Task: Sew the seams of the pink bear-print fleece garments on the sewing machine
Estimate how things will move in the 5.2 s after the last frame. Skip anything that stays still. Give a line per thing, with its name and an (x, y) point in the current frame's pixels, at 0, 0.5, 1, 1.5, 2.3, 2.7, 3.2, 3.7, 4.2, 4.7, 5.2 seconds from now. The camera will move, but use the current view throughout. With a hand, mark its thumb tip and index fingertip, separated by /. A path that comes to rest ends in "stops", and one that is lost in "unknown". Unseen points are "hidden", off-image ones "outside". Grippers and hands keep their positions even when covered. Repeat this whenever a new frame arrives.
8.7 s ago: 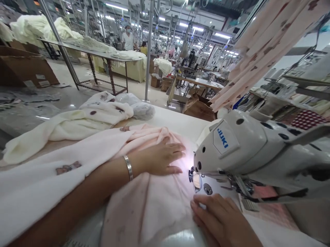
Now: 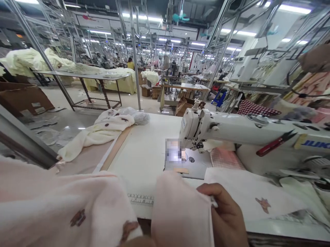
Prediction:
pink bear-print fleece garment: (119, 209) (152, 211) (149, 190) (149, 182) (140, 168) (141, 170) (142, 162) (145, 162) (146, 161) (148, 164) (149, 159)
right hand: (199, 200)/(202, 197) (182, 221)/(179, 186) (189, 193)/(181, 183) (183, 186)/(176, 181) (182, 187)/(177, 183) (182, 187)/(177, 182) (183, 178)/(180, 173) (186, 183)/(183, 181) (186, 173)/(185, 176) (184, 166)/(185, 164) unknown

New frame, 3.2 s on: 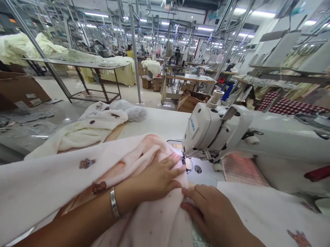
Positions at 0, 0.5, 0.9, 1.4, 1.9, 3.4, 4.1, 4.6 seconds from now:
pink bear-print fleece garment: (131, 175) (136, 174) (138, 173) (141, 177) (143, 168) (137, 152) (139, 149) (139, 148)
left hand: (181, 182)/(187, 169) (183, 194)/(183, 196) (183, 179)/(183, 178) (182, 162)/(177, 166) (180, 150)/(182, 139) (178, 175)/(181, 170) (180, 173)/(180, 174) (183, 173)/(180, 178)
right hand: (187, 201)/(183, 193) (192, 210)/(187, 204) (192, 194)/(189, 195) (189, 182)/(190, 177) unknown

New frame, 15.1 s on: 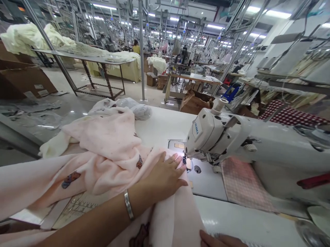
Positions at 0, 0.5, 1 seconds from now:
pink bear-print fleece garment: (121, 175) (129, 180) (128, 170)
small rounded pink bear-print fleece piece: (178, 206) (180, 214) (171, 198)
left hand: (187, 182)/(186, 168) (194, 214)/(187, 188) (181, 203)/(184, 178)

